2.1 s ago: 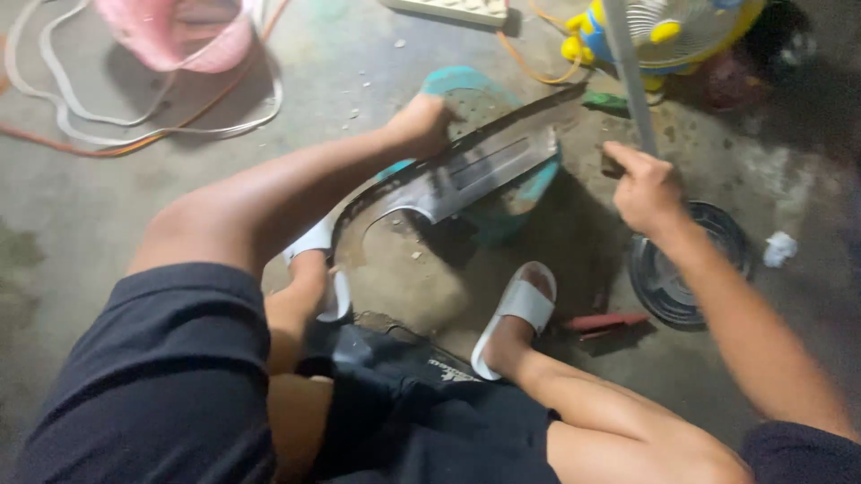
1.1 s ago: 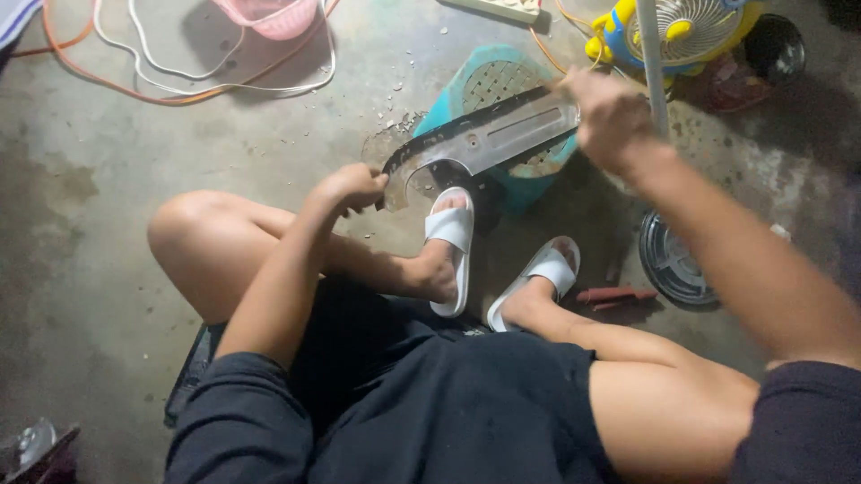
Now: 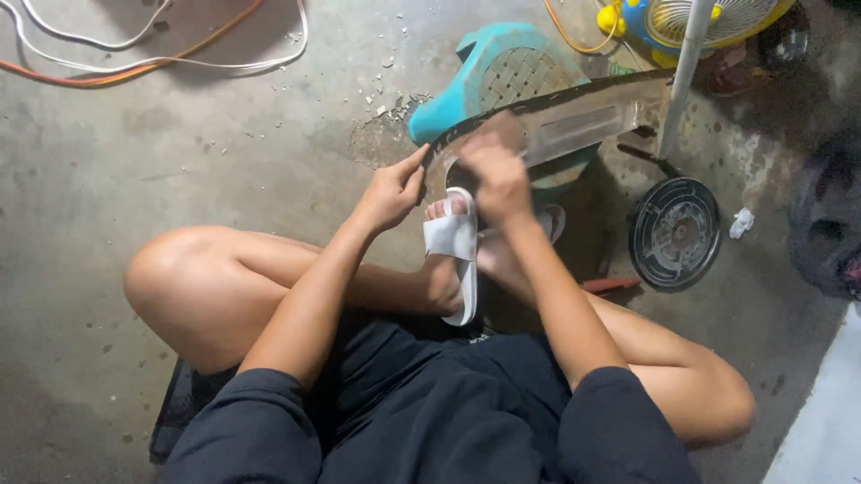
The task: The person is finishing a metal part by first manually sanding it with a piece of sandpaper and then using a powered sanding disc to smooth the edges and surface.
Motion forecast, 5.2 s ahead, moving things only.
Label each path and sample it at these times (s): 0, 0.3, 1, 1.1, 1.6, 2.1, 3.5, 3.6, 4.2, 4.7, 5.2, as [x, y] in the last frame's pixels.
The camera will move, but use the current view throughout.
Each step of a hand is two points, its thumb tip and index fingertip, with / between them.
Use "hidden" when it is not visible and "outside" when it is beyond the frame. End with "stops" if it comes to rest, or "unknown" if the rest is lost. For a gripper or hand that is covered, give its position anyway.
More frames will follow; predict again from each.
curved metal chain guard: [541, 130] [546, 128] [557, 139] [556, 136] [554, 140] [559, 130] [569, 126] [570, 125] [570, 125] [578, 128] [578, 129]
brown piece of sandpaper: [498, 136] [513, 134] [475, 165] [474, 173] [463, 184] [470, 182] [464, 178] [462, 189] [463, 179] [473, 199] [491, 187]
right hand: [490, 163]/[457, 156] [497, 161]/[469, 147] [456, 199]/[444, 174] [451, 210]/[436, 182] [426, 217]/[428, 179] [434, 203]/[437, 167] [432, 190]/[433, 163] [430, 206]/[429, 178] [430, 192]/[429, 164] [441, 214]/[438, 187] [452, 202]/[453, 186]

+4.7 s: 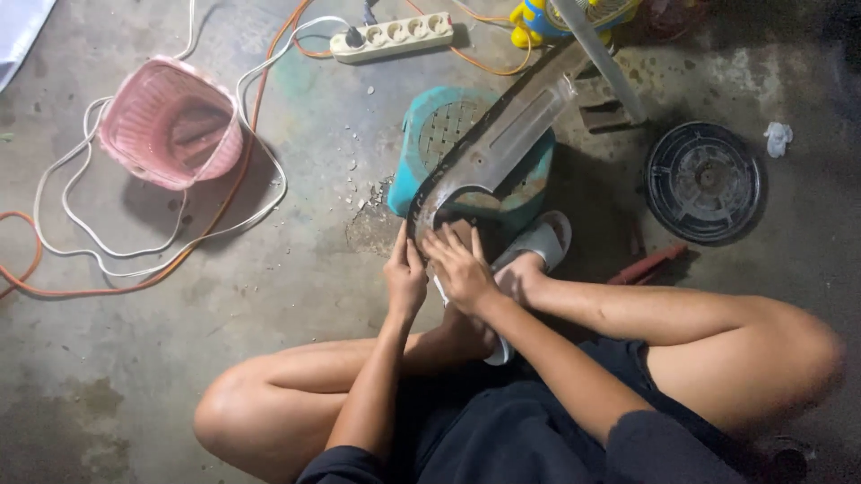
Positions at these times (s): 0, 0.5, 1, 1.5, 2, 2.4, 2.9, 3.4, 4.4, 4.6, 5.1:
brown piece of sandpaper: [455, 237] [471, 216] [476, 199] [482, 181] [474, 187] [471, 185] [430, 205] [426, 206] [427, 202] [427, 209] [428, 210]
left hand: [406, 244]/[405, 222] [401, 243]/[401, 221] [396, 238]/[399, 217] [395, 236]/[398, 216] [395, 238]/[398, 218] [394, 238]/[398, 218] [392, 239]/[397, 221] [389, 236]/[395, 218] stops
right hand: [433, 263]/[422, 241] [444, 246]/[439, 233] [478, 202]/[468, 179] [455, 218]/[453, 184] [469, 212]/[457, 178] [466, 204]/[455, 178] [440, 227]/[408, 222] [437, 246]/[406, 235] [440, 256]/[409, 233] [437, 245]/[409, 238] [439, 239]/[413, 244]

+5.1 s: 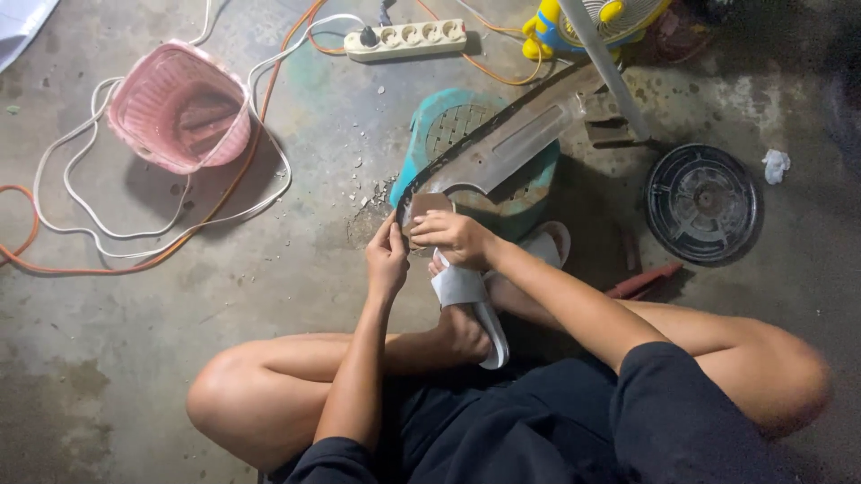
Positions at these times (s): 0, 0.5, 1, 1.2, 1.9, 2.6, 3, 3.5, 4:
right hand: [439, 238]/[413, 241] [437, 249]/[412, 242] [444, 241]/[408, 233] [442, 235]/[411, 220] [440, 231]/[410, 221] [439, 252]/[405, 240] [447, 228]/[416, 225] [450, 243]/[419, 244] [436, 258]/[401, 242]

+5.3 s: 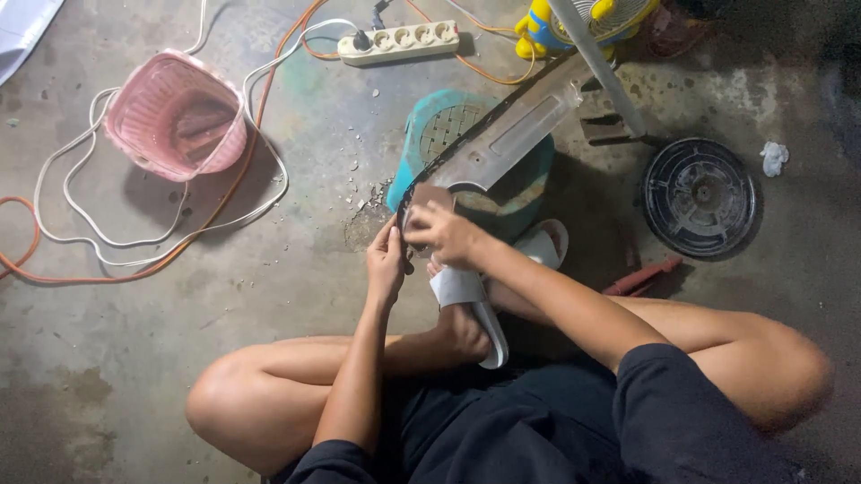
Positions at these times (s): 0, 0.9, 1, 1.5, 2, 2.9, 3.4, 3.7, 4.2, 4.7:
brown piece of sandpaper: [432, 200] [432, 197] [441, 186] [444, 182] [453, 176] [436, 197] [434, 201] stops
right hand: [437, 246]/[402, 237] [433, 250]/[408, 236] [441, 230]/[412, 222] [446, 215]/[418, 215] [449, 210]/[419, 206] [443, 246]/[417, 239] [439, 260]/[413, 241] [441, 251]/[416, 249] [437, 260]/[418, 254] [445, 253]/[424, 251]

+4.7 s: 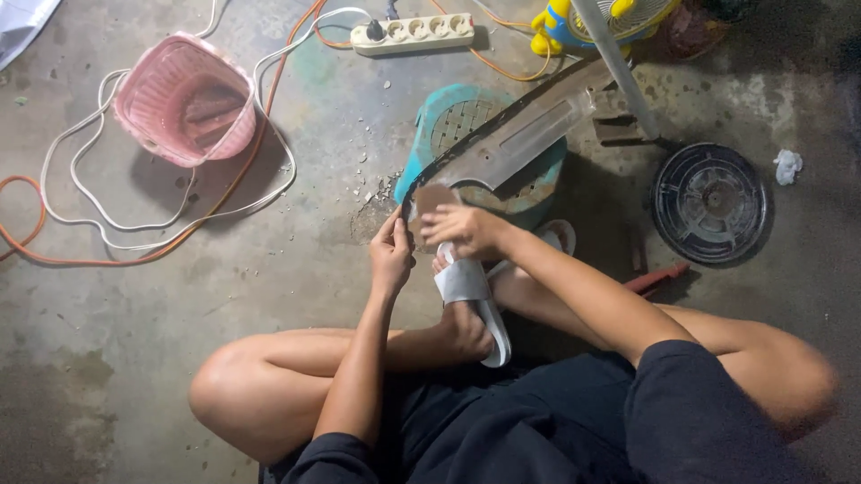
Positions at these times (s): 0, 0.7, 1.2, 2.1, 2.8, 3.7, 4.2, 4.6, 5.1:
brown piece of sandpaper: [436, 199] [433, 204] [441, 195] [456, 204] [450, 202] [465, 162] [454, 161] [487, 150] [485, 148]
right hand: [449, 247]/[428, 244] [445, 252]/[424, 247] [441, 244]/[414, 226] [438, 252]/[417, 212] [431, 240]/[411, 217] [448, 193]/[428, 184] [441, 196]/[418, 190] [461, 177]/[445, 158] [470, 183]/[446, 156]

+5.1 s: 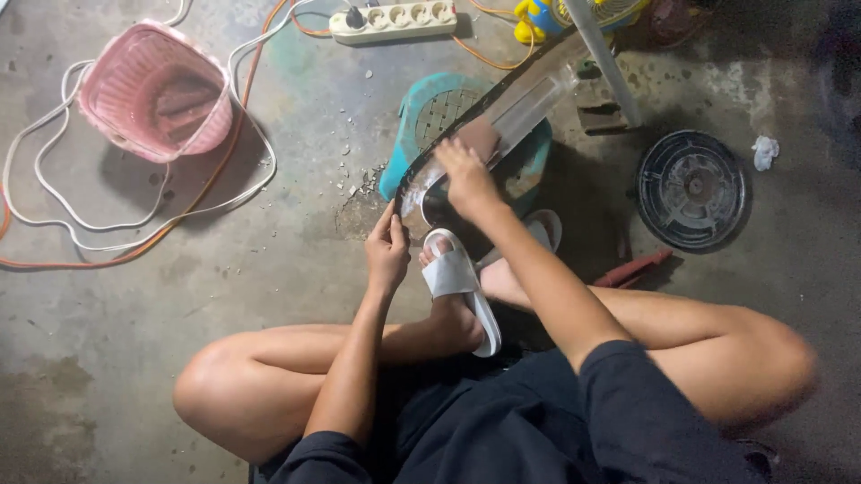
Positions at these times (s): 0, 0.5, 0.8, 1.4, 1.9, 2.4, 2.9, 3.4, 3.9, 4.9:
brown piece of sandpaper: [475, 140] [443, 159] [465, 137] [463, 139] [447, 166] [461, 152] [454, 151] [434, 165] [437, 160] [447, 148]
right hand: [460, 175]/[436, 148] [438, 194]/[406, 181] [441, 175]/[427, 163] [447, 172]/[431, 149] [416, 201]/[409, 179] [429, 186]/[418, 167] [429, 183]/[420, 172] [414, 201]/[401, 190] [418, 196]/[404, 187] [426, 177]/[416, 177]

